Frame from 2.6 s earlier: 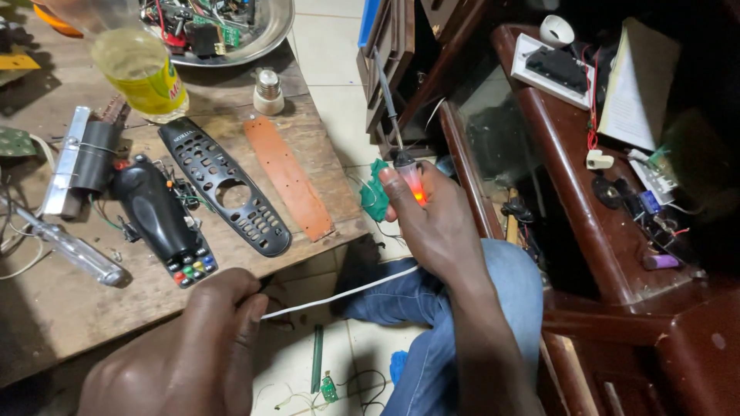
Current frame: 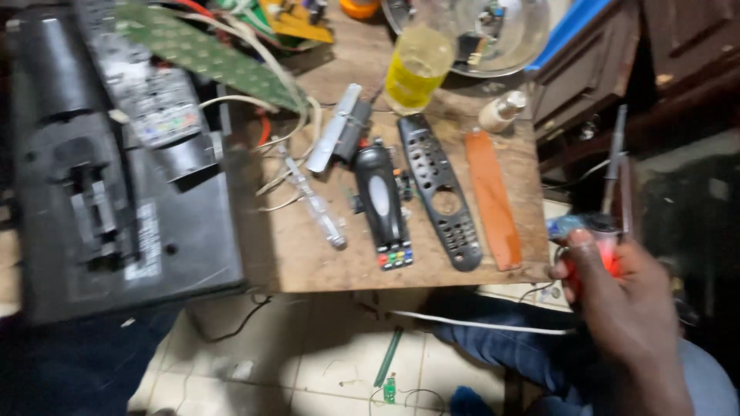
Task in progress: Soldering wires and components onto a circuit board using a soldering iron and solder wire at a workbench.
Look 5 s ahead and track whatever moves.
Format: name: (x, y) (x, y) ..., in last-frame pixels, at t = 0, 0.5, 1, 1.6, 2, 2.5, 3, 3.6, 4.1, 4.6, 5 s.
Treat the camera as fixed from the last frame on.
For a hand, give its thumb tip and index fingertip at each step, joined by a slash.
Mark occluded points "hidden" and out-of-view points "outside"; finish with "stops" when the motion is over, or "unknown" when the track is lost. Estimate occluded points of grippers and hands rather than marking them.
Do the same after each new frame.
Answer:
soldering iron with glowing red handle: (602, 225) (606, 237) (638, 240) (603, 273) (570, 283) (575, 252) (604, 246) (552, 223) (561, 233) (606, 231) (589, 205)
white spool of solder wire: hidden hidden (205, 60) (494, 277) (500, 306) (470, 304) (461, 296) (504, 288) (477, 249) (468, 152) (474, 166)
long orange circuit board: (494, 201) (494, 201) (494, 201) (494, 201) (494, 201) (494, 201) (494, 201) (494, 201) (500, 218) (503, 223) (503, 223)
black remote front cover with button holes: (439, 192) (439, 192) (439, 192) (439, 192) (439, 192) (439, 192) (439, 192) (439, 192) (455, 185) (485, 222) (485, 222)
right hand: (577, 233)/(562, 270) (575, 243)/(562, 263) (584, 254)/(579, 263) (542, 305)/(530, 260) (519, 306)/(512, 299) (521, 290)/(516, 294) (540, 267)/(531, 284) (517, 256)/(520, 238) (522, 275)/(525, 264) (611, 244)/(631, 320) (579, 222)/(558, 249)

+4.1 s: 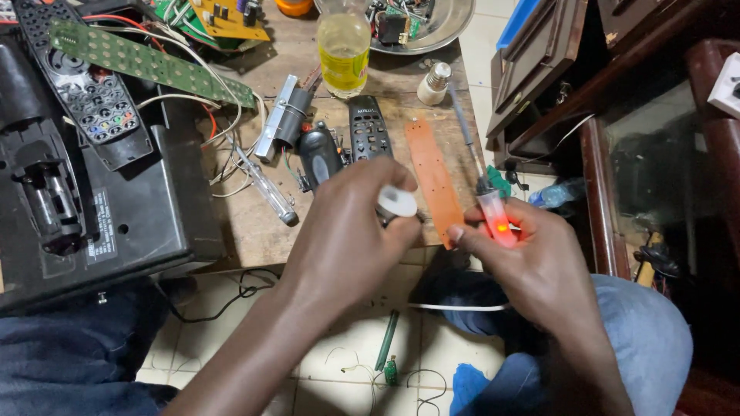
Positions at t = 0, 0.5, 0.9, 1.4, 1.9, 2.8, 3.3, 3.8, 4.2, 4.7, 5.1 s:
soldering iron with glowing red handle: (486, 188) (527, 182) (519, 162) (504, 130) (487, 138) (503, 193) (499, 192) (496, 192) stops
white spool of solder wire: (397, 207) (390, 123) (399, 136) (420, 167) (396, 175) (374, 125) (378, 121) (382, 119) stops
black remote front cover with button holes: (372, 153) (392, 180) (392, 180) (392, 180) (366, 161) (377, 217) stops
left hand: (407, 221)/(410, 193) (400, 136)/(409, 113) (408, 143)/(422, 120) (420, 179)/(451, 150) (393, 188)/(417, 162) (382, 152)/(402, 122) (379, 152)/(388, 138) (391, 150)/(389, 142) (386, 149)/(394, 138) (394, 151)/(388, 141) (391, 151)/(387, 143)
right hand: (454, 231)/(461, 222) (529, 192)/(556, 261) (510, 178)/(498, 207) (472, 175)/(471, 167) (457, 180)/(464, 169) (508, 204)/(519, 240) (502, 210)/(503, 218) (497, 210)/(501, 229) (497, 208)/(504, 237) (493, 204)/(505, 237) (494, 204)/(499, 226)

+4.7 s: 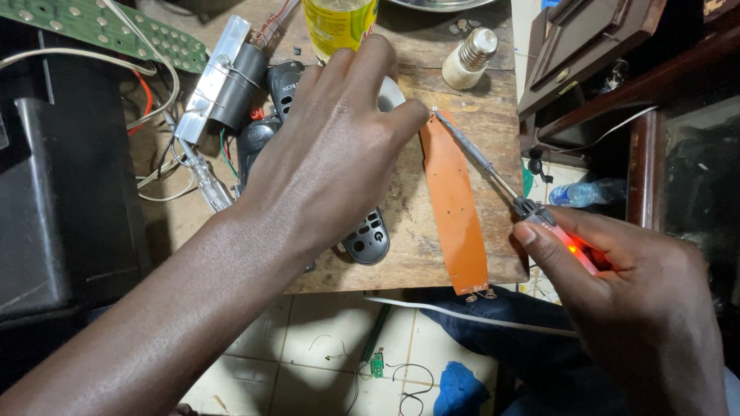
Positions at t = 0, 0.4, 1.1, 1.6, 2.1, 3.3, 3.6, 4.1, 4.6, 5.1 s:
soldering iron with glowing red handle: (525, 208) (524, 207) (524, 208) (523, 209) (524, 209) (526, 210) (521, 210) (520, 214) (515, 215) (522, 224)
right hand: (524, 231)/(533, 277) (525, 231)/(527, 258) (525, 234)/(524, 228) (523, 230)/(538, 281) (522, 233)/(532, 275) (528, 233)/(518, 253) (523, 236)/(517, 235) (528, 242)/(531, 242) (516, 237)/(515, 264) (524, 224)/(519, 249)

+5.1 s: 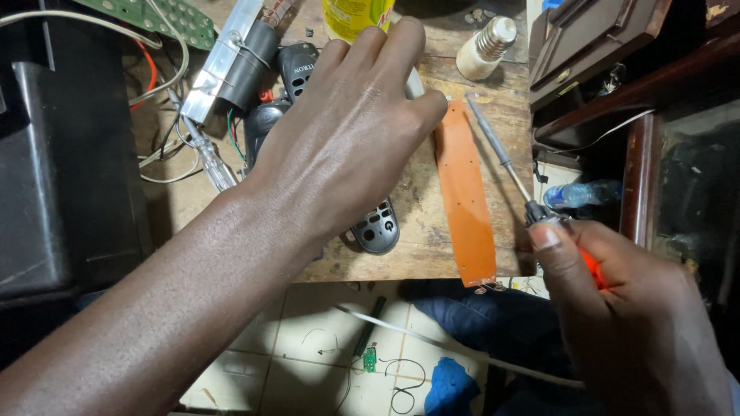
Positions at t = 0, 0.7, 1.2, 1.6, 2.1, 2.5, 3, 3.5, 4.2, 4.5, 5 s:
soldering iron with glowing red handle: (538, 215) (521, 213) (550, 177) (544, 179) (562, 205) (664, 191) (636, 189) (631, 184) (611, 211) (631, 216) (627, 227)
white spool of solder wire: (414, 84) (413, 81) (400, 65) (336, 78) (342, 120) (407, 214) (416, 244) (419, 251) (398, 224) (400, 232) (402, 240)
long orange circuit board: (465, 194) (465, 194) (465, 194) (463, 179) (451, 180) (458, 300) (444, 342) (444, 353) (429, 312) (437, 313) (455, 310)
left hand: (412, 129)/(407, 113) (413, 128)/(406, 117) (402, 102)/(440, 70) (396, 52)/(393, 46) (431, 88)/(412, 68) (463, 225)/(478, 175) (477, 259)/(480, 189) (467, 270)/(488, 202) (454, 228)/(452, 177) (481, 230)/(464, 170) (485, 242)/(472, 173)
right hand: (541, 215)/(532, 240) (530, 211)/(527, 276) (479, 211)/(521, 222) (465, 237)/(511, 214) (444, 264)/(479, 228) (516, 231)/(577, 244) (504, 250)/(570, 241) (512, 252)/(565, 241) (463, 230)/(540, 260) (483, 230)/(551, 266) (481, 221)/(533, 245)

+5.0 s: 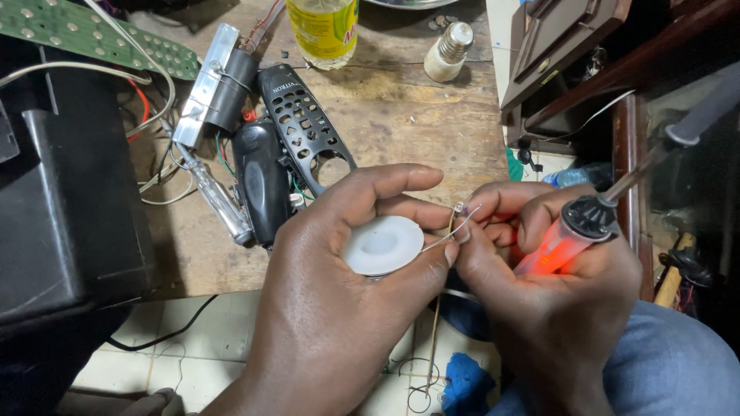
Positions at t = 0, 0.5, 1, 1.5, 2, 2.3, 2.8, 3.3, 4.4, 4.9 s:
soldering iron with glowing red handle: (591, 216) (588, 217) (586, 217) (595, 207) (596, 207) (599, 203) (588, 171) (529, 139) (559, 219) (532, 238)
white spool of solder wire: (383, 247) (382, 246) (383, 245) (376, 239) (384, 239) (385, 237) (346, 173) (377, 119) (394, 124) (396, 126)
long orange circuit board: (437, 307) (441, 309) (444, 309) (444, 303) (444, 303) (446, 301) (460, 247) (459, 225) stops
left hand: (458, 242)/(440, 180) (460, 236)/(439, 182) (464, 231)/(446, 185) (435, 227)/(434, 181) (450, 227)/(448, 182) (451, 223)/(445, 179) (426, 163)/(398, 128) (375, 159)/(379, 148) (381, 154)/(391, 149) (383, 153)/(393, 146)
right hand: (460, 222)/(508, 241) (464, 223)/(522, 261) (467, 222)/(520, 263) (466, 223)/(527, 250) (471, 217)/(527, 256) (471, 215)/(533, 249) (478, 205)/(525, 228) (463, 174)/(486, 170) (548, 237)/(544, 226) (524, 253)/(515, 229)

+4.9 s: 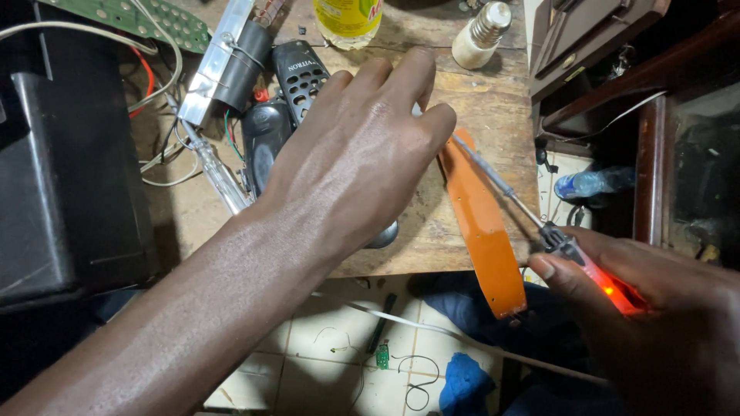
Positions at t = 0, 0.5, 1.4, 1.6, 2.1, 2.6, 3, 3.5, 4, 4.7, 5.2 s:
soldering iron with glowing red handle: (554, 238) (550, 234) (540, 239) stops
left hand: (400, 140)/(411, 132) (390, 142)/(414, 134) (398, 144)/(410, 138) (401, 141)/(412, 134) (409, 141)/(420, 128) (416, 144)/(421, 131) (409, 134)/(411, 134) (416, 136)/(415, 131) (413, 136)/(417, 128) (425, 131)/(423, 119) (432, 139)/(427, 122)
right hand: (545, 254)/(534, 228) (540, 255)/(529, 242) (536, 259)/(530, 281) (529, 261)/(558, 319) (526, 258)/(530, 296) (524, 264)/(570, 332) (535, 259)/(555, 303) (537, 256)/(545, 302) (531, 254)/(535, 296) (533, 256)/(536, 288) (533, 258)/(539, 303)

